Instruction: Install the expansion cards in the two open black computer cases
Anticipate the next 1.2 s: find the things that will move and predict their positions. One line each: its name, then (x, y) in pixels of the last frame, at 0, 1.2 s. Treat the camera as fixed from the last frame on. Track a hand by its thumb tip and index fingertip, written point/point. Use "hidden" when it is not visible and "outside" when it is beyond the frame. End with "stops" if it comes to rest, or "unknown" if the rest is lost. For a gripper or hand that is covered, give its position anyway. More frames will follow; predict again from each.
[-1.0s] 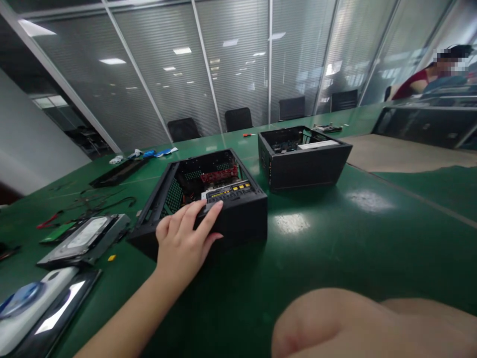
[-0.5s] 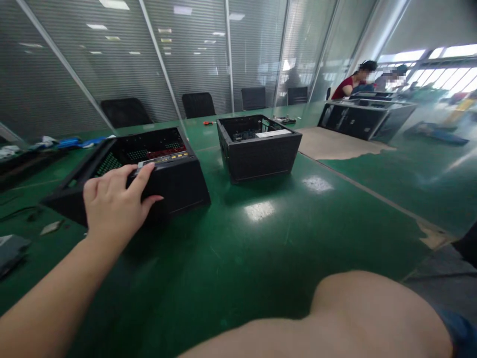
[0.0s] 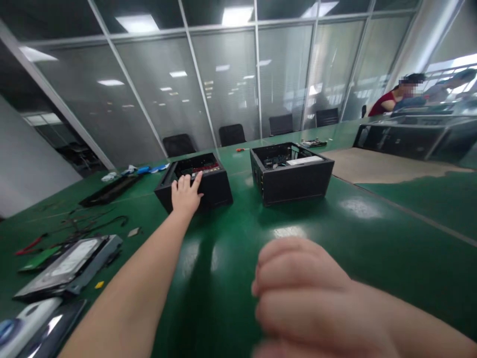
black computer case with blue fan: (289, 172) (284, 187)
left hand: (200, 193)/(197, 172) (198, 236)/(192, 227)

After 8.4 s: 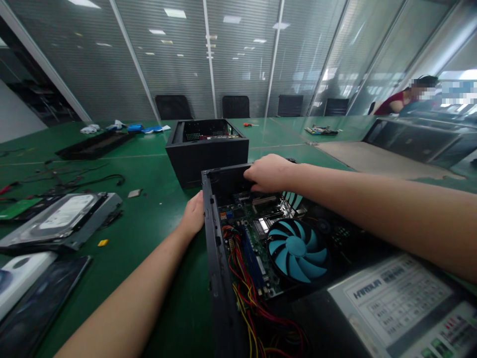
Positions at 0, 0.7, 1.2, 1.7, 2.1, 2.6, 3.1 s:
black computer case with blue fan: (313, 273) (323, 251) (330, 234) (310, 182) (295, 154) (288, 150) (293, 147)

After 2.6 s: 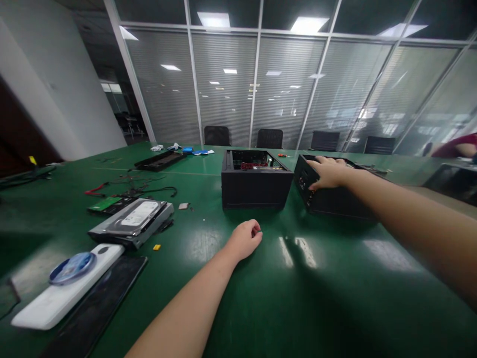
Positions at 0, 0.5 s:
left hand: (261, 234)/(260, 234) (235, 213)/(235, 215)
right hand: (309, 189)/(308, 163) (266, 182)/(271, 172)

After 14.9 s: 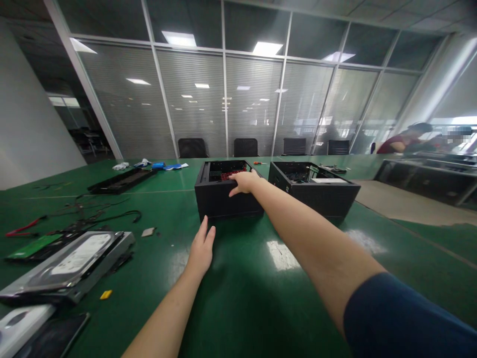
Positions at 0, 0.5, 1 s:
left hand: (212, 226)/(206, 216) (221, 231)/(218, 223) (222, 231)/(224, 231)
right hand: (228, 197)/(230, 179) (259, 173)/(270, 165) (296, 191)/(307, 188)

